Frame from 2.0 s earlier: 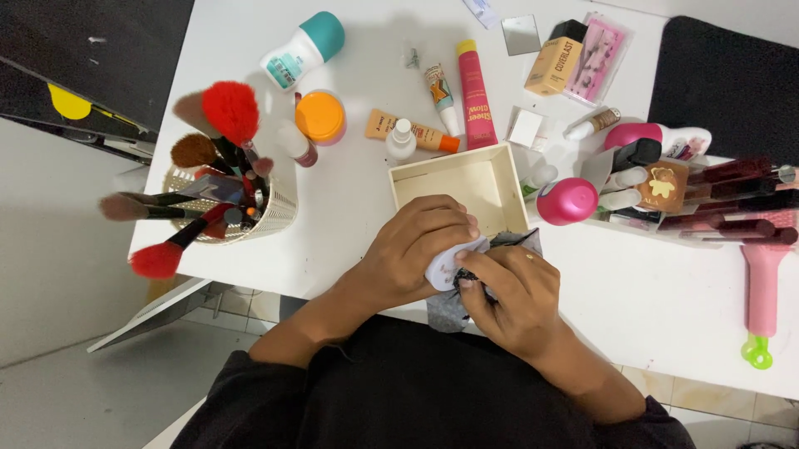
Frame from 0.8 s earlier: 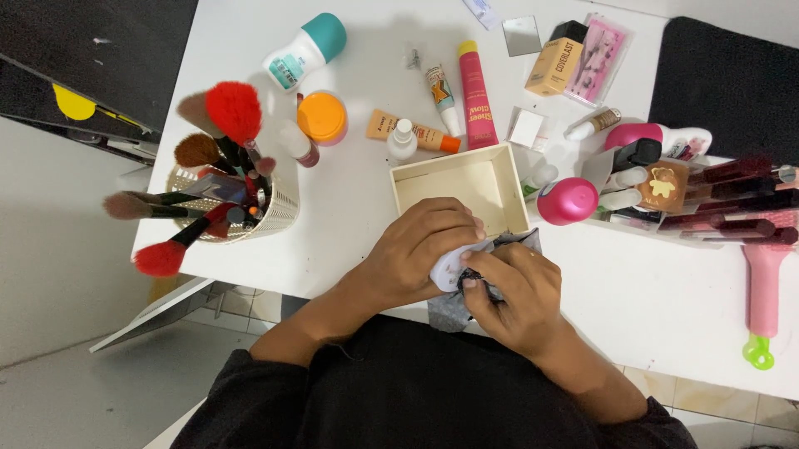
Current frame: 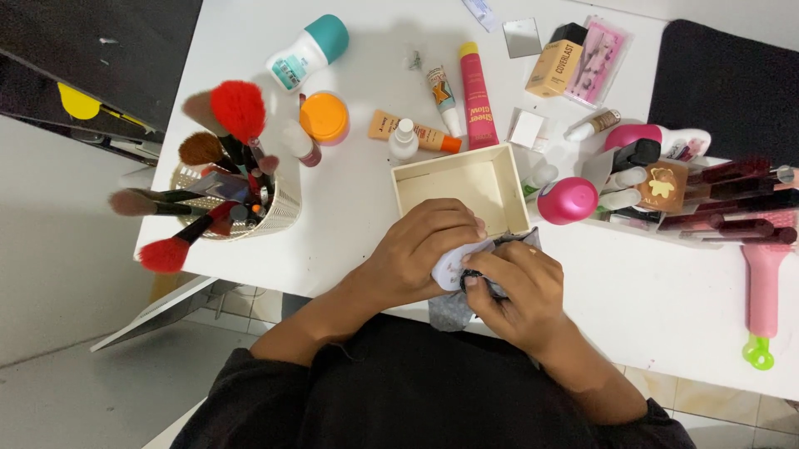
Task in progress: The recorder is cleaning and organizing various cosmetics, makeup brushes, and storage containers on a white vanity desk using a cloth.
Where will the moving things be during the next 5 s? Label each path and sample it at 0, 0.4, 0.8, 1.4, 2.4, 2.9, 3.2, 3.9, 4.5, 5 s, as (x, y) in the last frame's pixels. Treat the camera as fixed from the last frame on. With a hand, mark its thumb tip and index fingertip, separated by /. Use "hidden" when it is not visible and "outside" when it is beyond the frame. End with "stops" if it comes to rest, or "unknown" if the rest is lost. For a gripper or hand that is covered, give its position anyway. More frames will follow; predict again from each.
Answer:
grey cloth with black lace: (482, 284) (481, 285) (482, 285) (480, 285) (481, 294) (474, 298) stops
left hand: (475, 262)/(477, 232) (475, 263)/(477, 230) (478, 271)/(478, 234) (477, 268)/(478, 230) (482, 278)/(465, 223) (482, 264)/(483, 228) (482, 263)/(482, 229) (482, 263)/(477, 228) (482, 271)/(480, 229) (485, 273)/(482, 229)
right hand: (471, 271)/(474, 258) (471, 269)/(473, 256) (470, 273)/(478, 257) (472, 272)/(475, 258) (491, 253)/(501, 242) (489, 257)/(480, 248) (484, 255)/(483, 250) (485, 255)/(482, 245) (487, 260)/(477, 251) (489, 259)/(478, 254)

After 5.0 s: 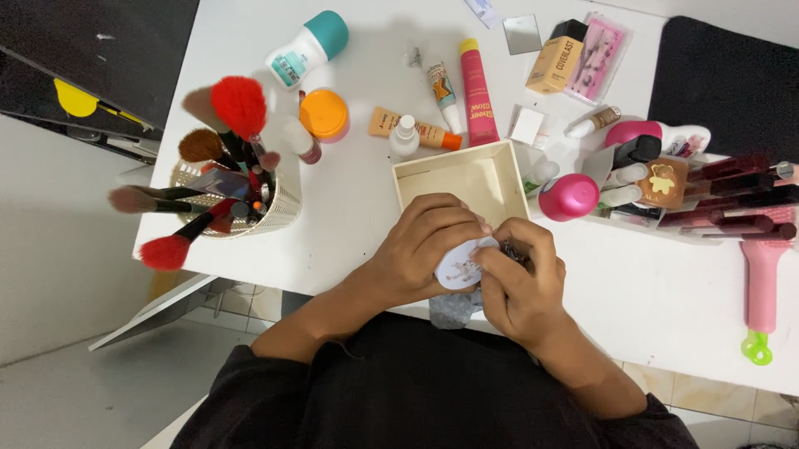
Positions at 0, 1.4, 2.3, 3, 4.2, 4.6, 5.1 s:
left hand: (485, 271)/(483, 226) (484, 280)/(479, 225) (484, 285)/(471, 226) (480, 267)/(469, 212) (476, 239)/(477, 219) stops
right hand: (489, 257)/(479, 252) (486, 258)/(480, 250) (492, 252)/(522, 237) (487, 257)/(512, 252) (482, 249)/(482, 248) stops

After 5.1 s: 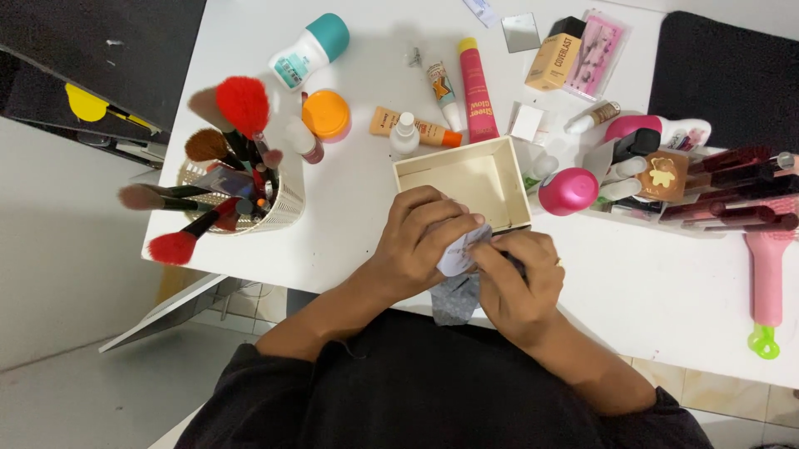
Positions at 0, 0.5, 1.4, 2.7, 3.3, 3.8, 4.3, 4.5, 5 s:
round cosmetic jar with white lid: (461, 251) (440, 229) (423, 191) (411, 163) (446, 210) (453, 228) stops
grey cloth with black lace: (467, 291) (484, 286) (603, 338) (546, 273) stops
small square mirror with black back: (521, 32) (521, 32) (521, 32) (504, 31) (525, 205) (495, 218) (483, 220) (470, 226) (480, 221)
left hand: (478, 242)/(477, 217) (465, 233)/(443, 191) (455, 205)/(423, 144) (453, 171)/(410, 114) (470, 220)/(456, 164) (477, 241)/(468, 189) stops
right hand: (484, 251)/(475, 245) (493, 257)/(516, 263) (602, 202)/(616, 184) (508, 64)/(523, 17) (525, 206)/(530, 175) (502, 221)/(527, 175) (492, 220)/(506, 185) (483, 228)/(492, 192) (495, 218)/(507, 191)

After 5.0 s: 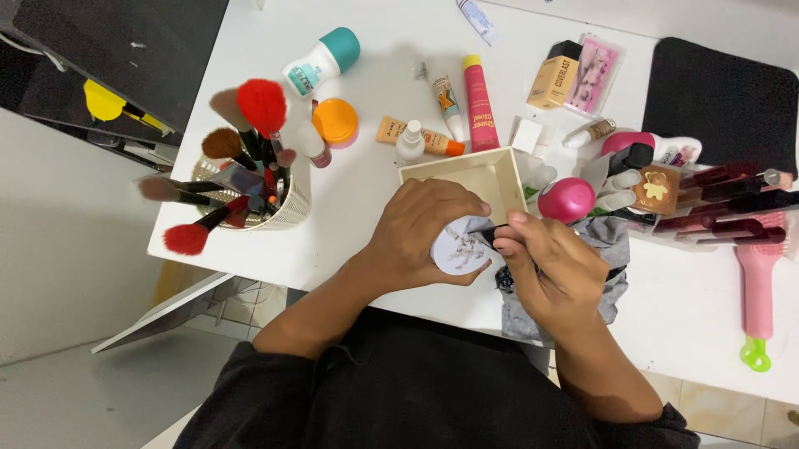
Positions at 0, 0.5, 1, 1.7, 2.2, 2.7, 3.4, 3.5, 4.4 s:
small square mirror with black back: (493, 236) (486, 236) (482, 242) (503, 246) (487, 248) (479, 256) (489, 247) (489, 249) (479, 264)
right hand: (502, 234)/(515, 209) (494, 238)/(502, 209) (488, 246)/(491, 213) (501, 240)/(515, 233) (504, 249)/(496, 233) (501, 259)/(485, 237) (502, 244)/(494, 233) (504, 247)/(494, 235) (497, 260)/(479, 249)

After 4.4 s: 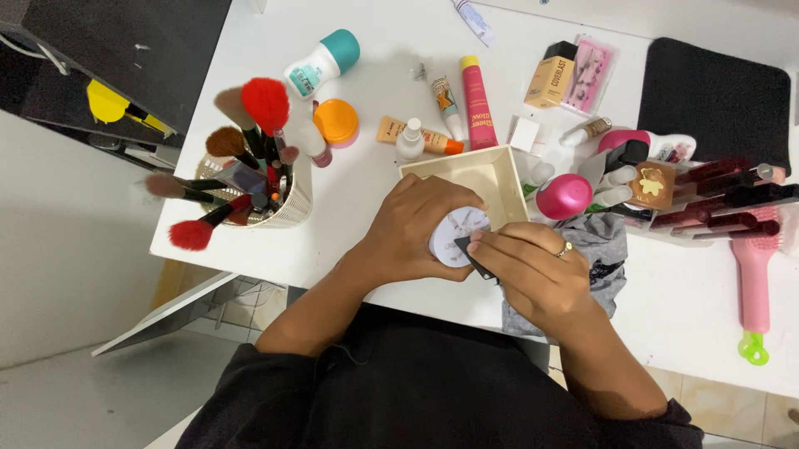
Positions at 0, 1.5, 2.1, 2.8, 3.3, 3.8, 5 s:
round cosmetic jar with white lid: (459, 237) (462, 259) (456, 251) (457, 260) (457, 259) (454, 248) (452, 245)
small square mirror with black back: (476, 257) (486, 263) (492, 252) (491, 261) (491, 261) (482, 278) (507, 259)
left hand: (471, 263)/(478, 207) (466, 299)/(480, 218) (452, 294)/(479, 220) (450, 299)/(486, 234) (452, 298)/(484, 230) (453, 290)/(478, 221) (434, 269)/(472, 198)
right hand: (495, 255)/(476, 243) (499, 263)/(489, 251) (497, 251)/(495, 244) (493, 257)/(493, 251) (492, 258)/(494, 253) (497, 280)/(477, 262) (502, 250)/(507, 243)

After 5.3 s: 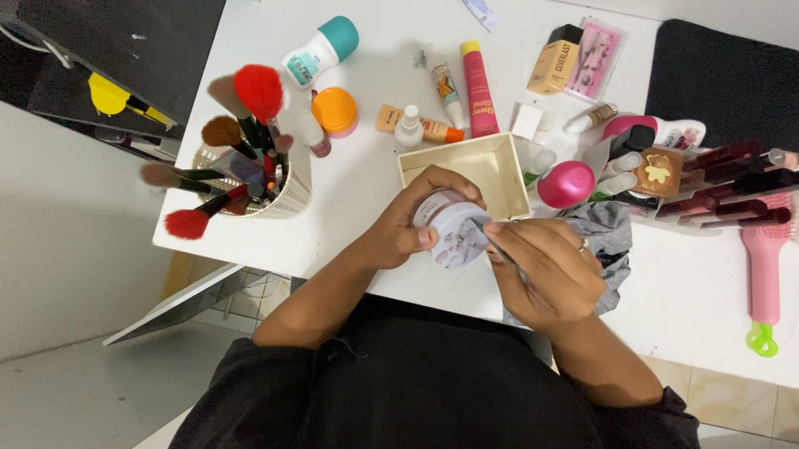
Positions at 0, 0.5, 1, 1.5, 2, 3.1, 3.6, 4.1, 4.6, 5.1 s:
small square mirror with black back: (503, 253) (475, 264) (474, 265) (481, 251) (485, 259) (472, 259) stops
left hand: (432, 235)/(467, 194) (430, 227)/(463, 201) (430, 225)/(463, 203) (445, 209)/(471, 214) (443, 203)/(469, 215) (444, 201)/(471, 217) (442, 196)/(469, 212) (447, 199)/(471, 216) (442, 200)/(468, 215) (440, 194)/(468, 212)
right hand: (487, 237)/(494, 222) (489, 255)/(470, 245) (498, 260)/(470, 244) (503, 246)/(478, 233) (501, 255)/(476, 241) (483, 251)/(466, 244) (488, 244)/(466, 237) (483, 243)/(464, 238) (479, 246)/(463, 239) (485, 249)/(466, 245)

